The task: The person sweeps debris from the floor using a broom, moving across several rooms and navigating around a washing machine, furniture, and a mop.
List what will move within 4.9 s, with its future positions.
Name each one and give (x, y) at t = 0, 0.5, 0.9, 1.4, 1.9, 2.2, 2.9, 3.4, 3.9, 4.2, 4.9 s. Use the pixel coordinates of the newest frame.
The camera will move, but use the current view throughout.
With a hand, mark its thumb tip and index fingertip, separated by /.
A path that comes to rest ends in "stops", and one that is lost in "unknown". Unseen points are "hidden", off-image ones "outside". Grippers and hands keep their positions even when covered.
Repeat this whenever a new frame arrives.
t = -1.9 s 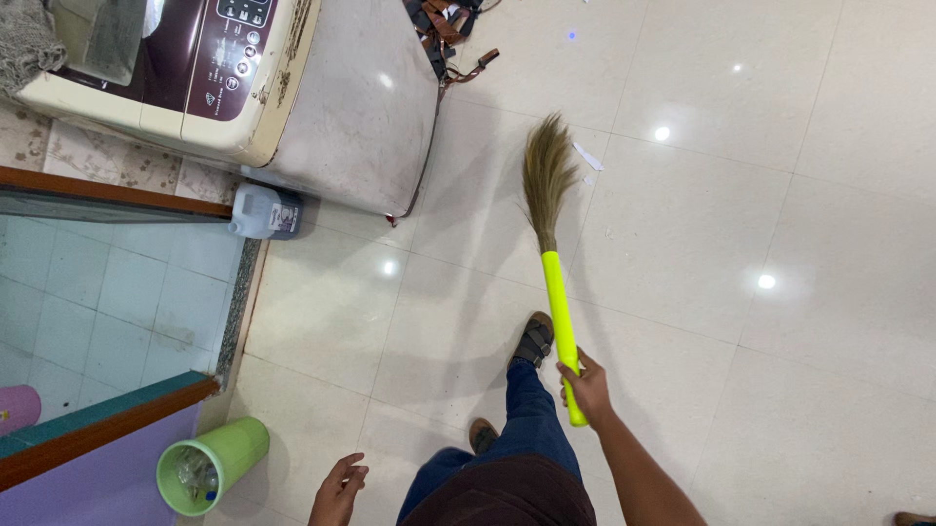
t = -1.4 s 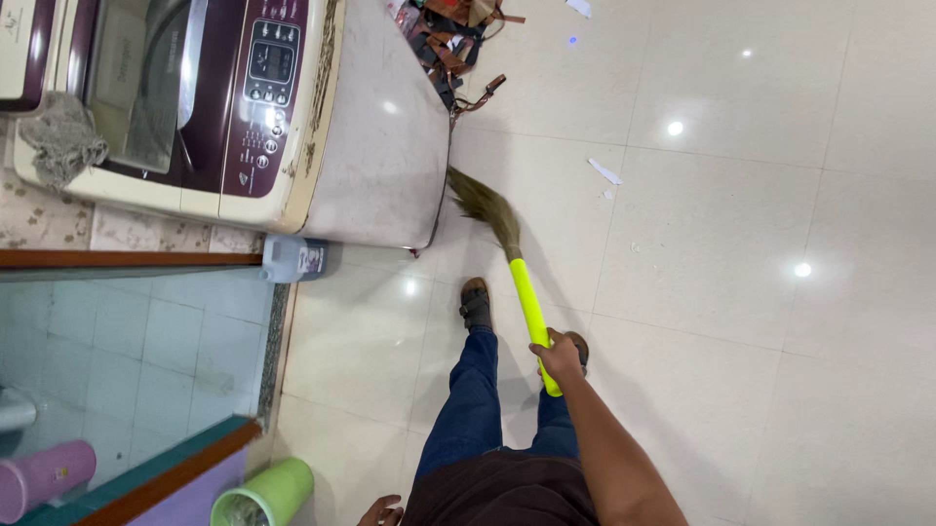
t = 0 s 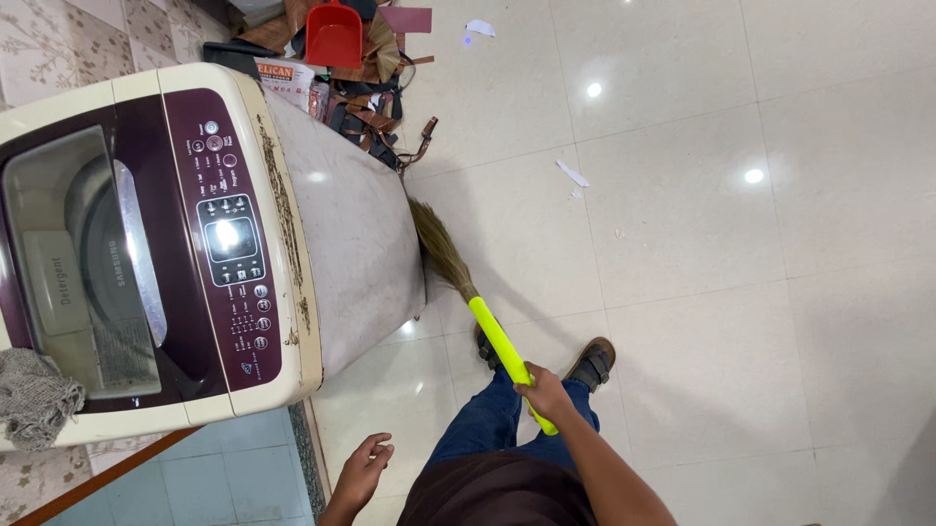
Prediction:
grass broom with neon yellow handle: (481, 310) (571, 235) (518, 262) (550, 244) (607, 255) (657, 209) (736, 222) (698, 290) (716, 221) (604, 215) (523, 91)
left hand: (393, 447)/(390, 437) (391, 467)/(387, 462) (402, 463)/(399, 454) (399, 474)/(394, 469) (480, 466)/(472, 457) (526, 470)/(515, 461) (547, 457)/(533, 445) (547, 451)/(533, 437) (548, 439)/(534, 428) (558, 445)/(543, 429) (443, 326)/(440, 325)
right hand: (517, 386)/(526, 360) (570, 327)/(583, 310) (540, 340)/(553, 314) (572, 344)/(587, 314) (641, 331)/(650, 303) (688, 307)/(696, 276) (766, 313)/(775, 288) (756, 405)/(763, 369) (751, 335)/(762, 302) (666, 293)/(662, 255) (576, 174)/(578, 158)

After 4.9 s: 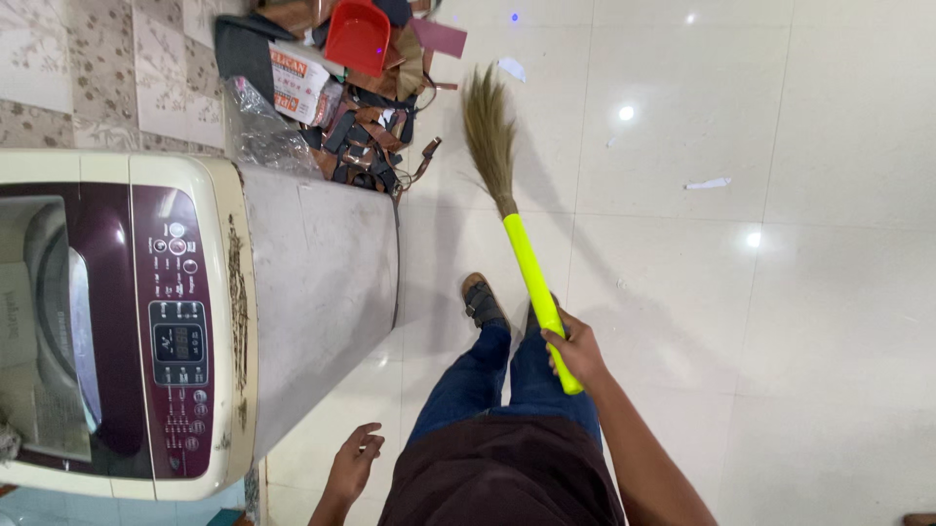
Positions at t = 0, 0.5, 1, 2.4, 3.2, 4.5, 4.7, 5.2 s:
grass broom with neon yellow handle: (515, 228) (503, 166) (487, 142) outside outside outside outside outside
left hand: (380, 436)/(380, 425) (383, 380)/(379, 374) (400, 343)/(395, 337) (347, 93)/(353, 98) outside outside outside outside
right hand: (541, 333)/(551, 306) (522, 242)/(523, 240) (518, 212)/(518, 213) (568, 42)/(568, 56) outside outside outside outside

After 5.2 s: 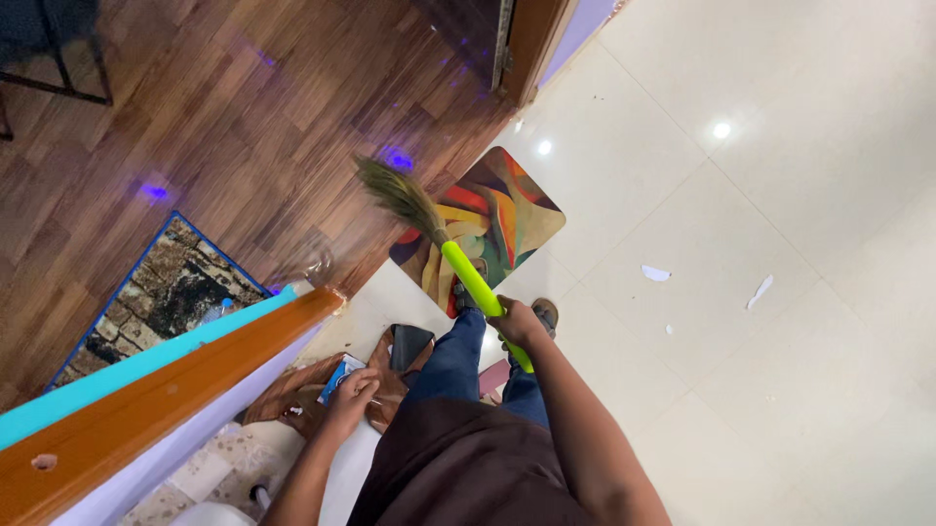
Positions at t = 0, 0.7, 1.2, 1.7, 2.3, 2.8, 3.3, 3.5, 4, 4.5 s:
grass broom with neon yellow handle: (455, 254) (562, 240) (560, 216) (594, 279) (593, 361) (627, 432) (648, 469) (631, 470) (629, 491) (613, 510)
left hand: (385, 373)/(384, 361) (379, 352)/(379, 340) (370, 363)/(371, 348) (389, 340)/(389, 328) (426, 366)/(428, 351) (433, 513)/(431, 496) (429, 495)/(426, 472) (430, 504)/(427, 482) (433, 512)/(428, 489) (451, 520)/(448, 499)
right hand: (491, 321)/(499, 297) (543, 329)/(551, 313) (530, 289)/(538, 276) (554, 338)/(556, 331) (566, 435)/(580, 418) (591, 521)/(616, 500) outside/(635, 515) outside outside outside

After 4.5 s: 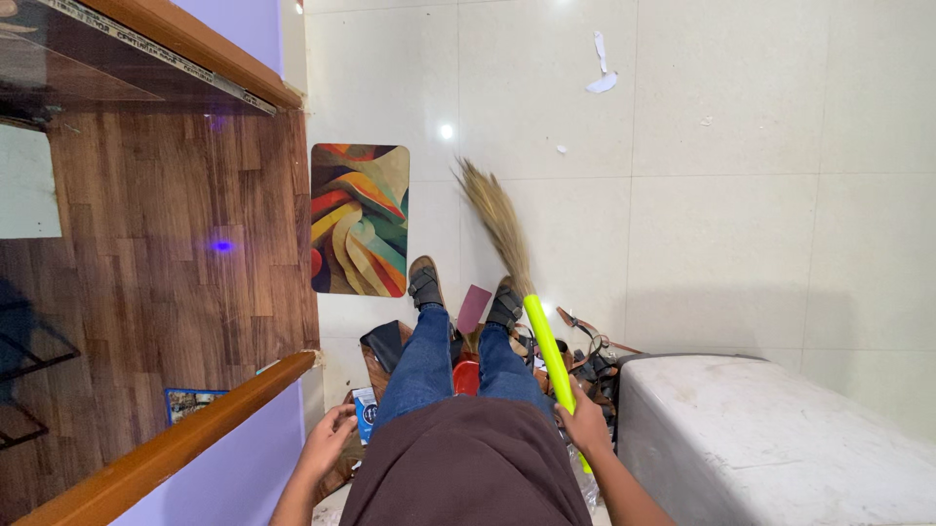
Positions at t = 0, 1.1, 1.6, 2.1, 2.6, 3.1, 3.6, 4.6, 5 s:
grass broom with neon yellow handle: (534, 307) (593, 315) (635, 282) (630, 300) (711, 285) (771, 291) (765, 207) outside outside
left hand: (358, 413)/(359, 402) (360, 412)/(359, 399) (364, 400)/(363, 386) (381, 383)/(377, 370) (447, 335)/(443, 326) (529, 231)/(526, 225) (529, 234)/(520, 234) (702, 293)/(676, 287) (761, 307)/(730, 300)
right hand: (556, 403)/(574, 370) (567, 387)/(592, 371) (598, 387)/(630, 368) (599, 368)/(613, 358) (653, 371)/(679, 359) (722, 333)/(722, 336) (748, 281)/(743, 278) outside outside

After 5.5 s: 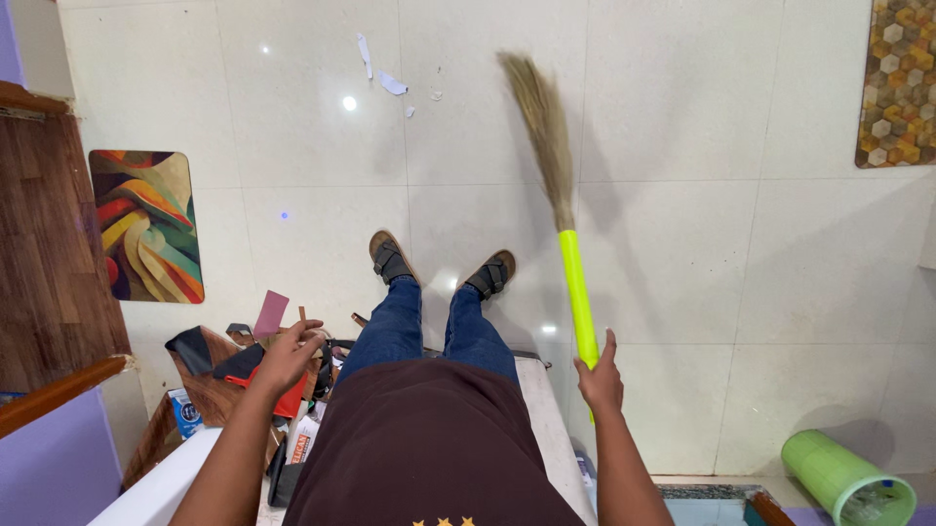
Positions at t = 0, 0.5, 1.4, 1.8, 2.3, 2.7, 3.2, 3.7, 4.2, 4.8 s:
grass broom with neon yellow handle: (569, 243) (596, 286) (799, 321) (822, 230) outside outside outside outside outside outside
left hand: (323, 337)/(320, 325) (344, 338)/(343, 324) (567, 204)/(557, 196) (684, 144)/(669, 137) (754, 134)/(724, 135) (925, 118)/(887, 121) outside outside outside outside
right hand: (575, 362)/(608, 331) (570, 360)/(594, 339) (741, 358)/(746, 359) (801, 310)/(816, 300) outside outside outside outside outside outside

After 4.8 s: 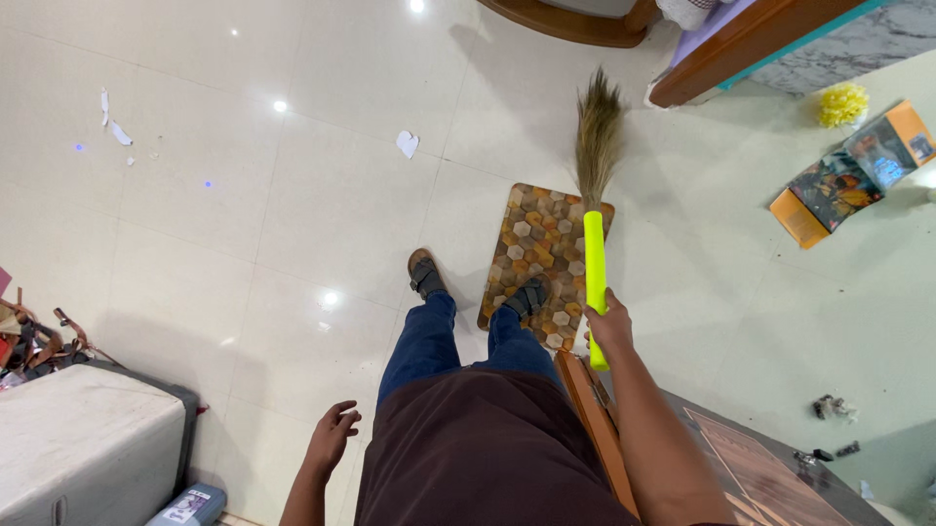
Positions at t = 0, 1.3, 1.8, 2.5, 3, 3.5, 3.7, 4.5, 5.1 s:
grass broom with neon yellow handle: (594, 224) (653, 161) (569, 191) (483, 215) (450, 221) (516, 246) (535, 240) (492, 203) (488, 172)
left hand: (357, 407)/(358, 398) (353, 327)/(356, 322) (428, 364)/(426, 357) (314, 344)/(317, 336) (278, 307)/(282, 300) (326, 272)/(330, 265) (325, 266)/(329, 257) (286, 317)/(291, 309) (297, 313)/(299, 306)
right hand: (586, 309)/(610, 285) (644, 271)/(672, 243) (597, 259)/(605, 250) (507, 287)/(516, 281) (465, 310)/(486, 296) (501, 339)/(519, 329) (507, 327)/(525, 317) (476, 301)/(498, 285) (503, 268)/(520, 243)

